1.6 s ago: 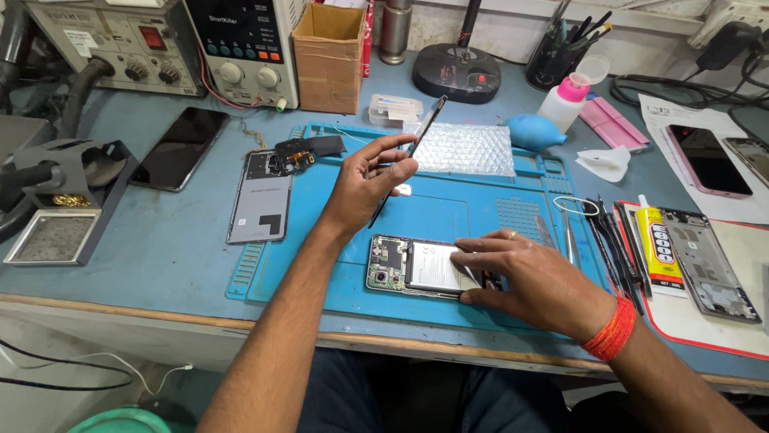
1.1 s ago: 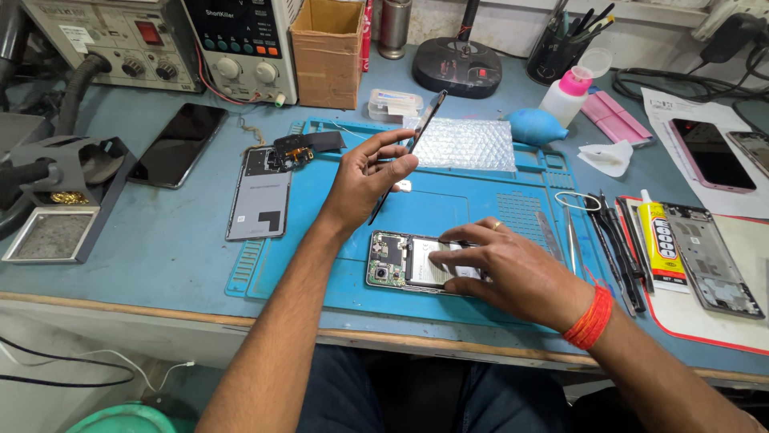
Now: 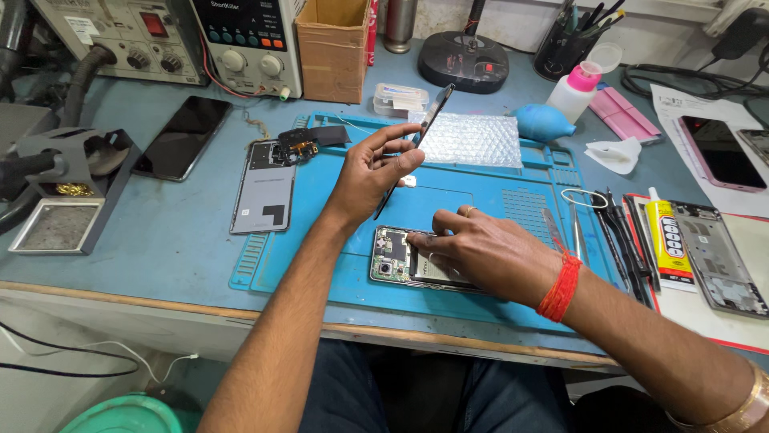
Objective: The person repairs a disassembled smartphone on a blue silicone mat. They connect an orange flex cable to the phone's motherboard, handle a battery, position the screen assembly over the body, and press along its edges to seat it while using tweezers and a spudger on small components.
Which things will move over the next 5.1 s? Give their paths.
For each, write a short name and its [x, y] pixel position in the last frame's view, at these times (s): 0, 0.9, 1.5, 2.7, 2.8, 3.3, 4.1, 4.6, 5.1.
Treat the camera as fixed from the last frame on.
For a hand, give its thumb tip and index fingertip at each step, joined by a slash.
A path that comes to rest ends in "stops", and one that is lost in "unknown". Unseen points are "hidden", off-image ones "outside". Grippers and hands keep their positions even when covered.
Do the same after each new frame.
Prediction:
black phone screen assembly: [415, 149] [456, 213] [441, 218] stops
left hand: [419, 156]/[421, 128] [452, 245]/[470, 203] [441, 246]/[458, 214] [436, 243]/[458, 213] [435, 244]/[457, 213] [436, 242]/[451, 212] [399, 285]/[401, 264] [399, 289]/[398, 268] [399, 288]/[396, 267]
right hand: [439, 262]/[400, 238] [547, 257]/[522, 242] [531, 269]/[504, 244] [524, 268]/[488, 246] [520, 266]/[488, 248] [519, 266]/[490, 251] [478, 293]/[465, 269] [519, 270]/[500, 242] [501, 252]/[495, 254]

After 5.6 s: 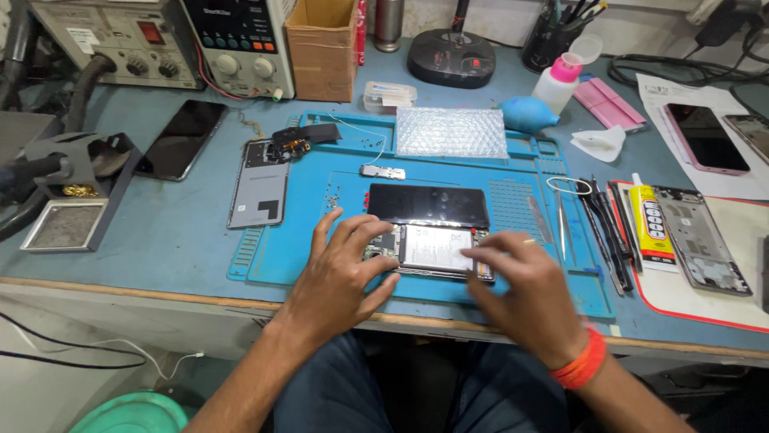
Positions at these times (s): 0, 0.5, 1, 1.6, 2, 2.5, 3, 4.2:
right hand: [470, 274]/[469, 253] [425, 279]/[430, 262] stops

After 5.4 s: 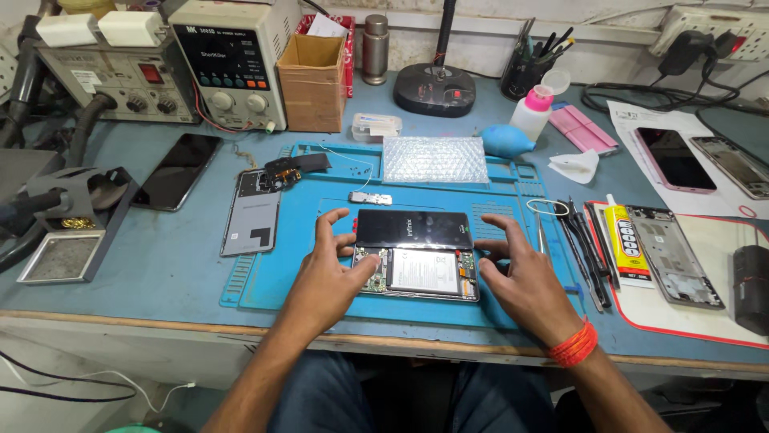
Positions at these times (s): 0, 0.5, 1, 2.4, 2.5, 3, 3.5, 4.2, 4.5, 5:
left hand: [377, 258]/[342, 211] [377, 263]/[345, 218] [362, 265]/[340, 225] [359, 291]/[360, 280] stops
right hand: [482, 262]/[487, 218] [487, 268]/[488, 226] [504, 269]/[509, 237] [509, 290]/[508, 278] [510, 290]/[508, 278] [507, 290]/[506, 276] stops

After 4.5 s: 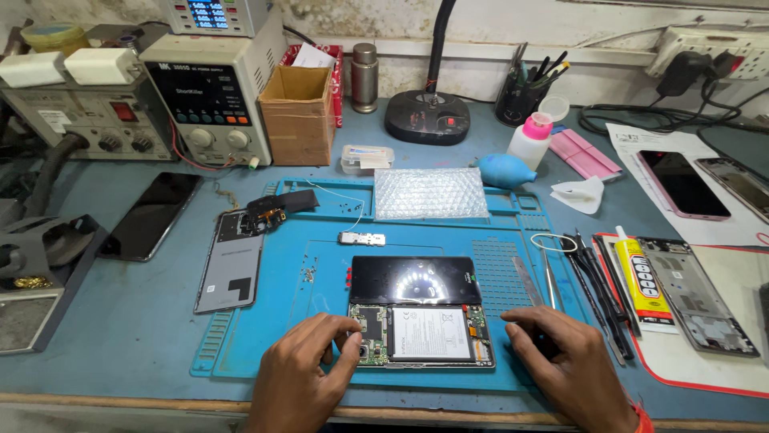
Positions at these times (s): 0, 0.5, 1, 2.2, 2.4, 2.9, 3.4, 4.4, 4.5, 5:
left hand: [354, 335]/[354, 327] [354, 336]/[354, 328] [356, 334]/[352, 331] [357, 327]/[354, 326] [356, 327]/[354, 325] [356, 330]/[353, 325] [357, 332]/[354, 330] [359, 331]/[354, 329] [359, 331]/[355, 328] [356, 317]/[353, 314]
right hand: [513, 332]/[511, 319] [511, 331]/[508, 316] [513, 326]/[511, 313] [515, 319]/[512, 304] [515, 319]/[512, 304] [515, 321]/[513, 307] [513, 324]/[509, 311] [513, 324]/[510, 311] [512, 323]/[509, 309] [503, 314]/[501, 301]

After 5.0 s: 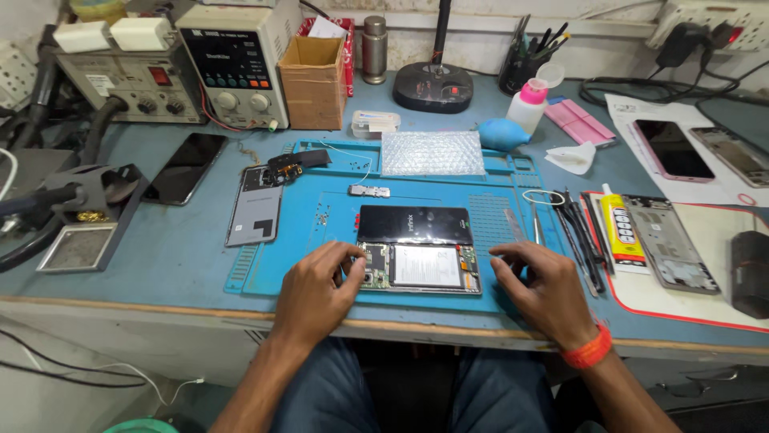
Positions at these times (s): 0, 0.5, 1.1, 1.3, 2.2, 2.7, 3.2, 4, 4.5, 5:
right hand: [495, 263]/[494, 252] [491, 261]/[490, 251] [487, 261]/[486, 251] [489, 260]/[487, 250] [487, 261]/[486, 252] [487, 263]/[485, 253] [487, 263]/[485, 253] [487, 263]/[484, 254] [484, 273]/[475, 260] [486, 270]/[480, 255]

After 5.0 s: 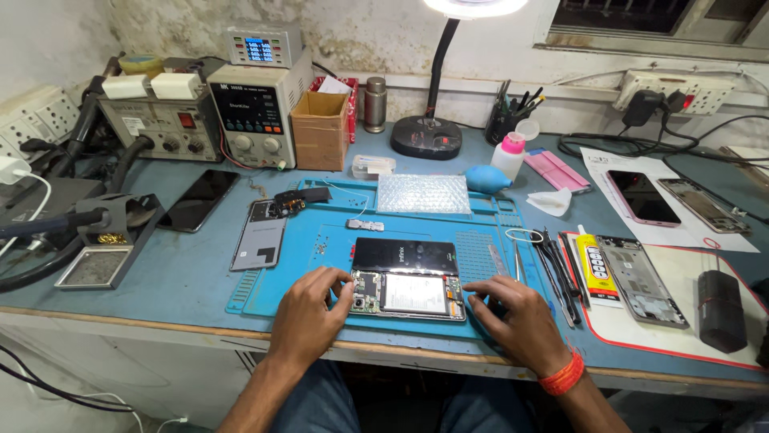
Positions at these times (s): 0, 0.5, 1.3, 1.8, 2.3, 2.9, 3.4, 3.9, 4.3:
right hand: [473, 302]/[468, 288] [473, 301]/[468, 288] [471, 300]/[467, 288] [473, 301]/[468, 288] [473, 301]/[467, 287] [472, 301]/[468, 288] [476, 304]/[466, 290] [483, 309]/[455, 291] [484, 310]/[453, 294]

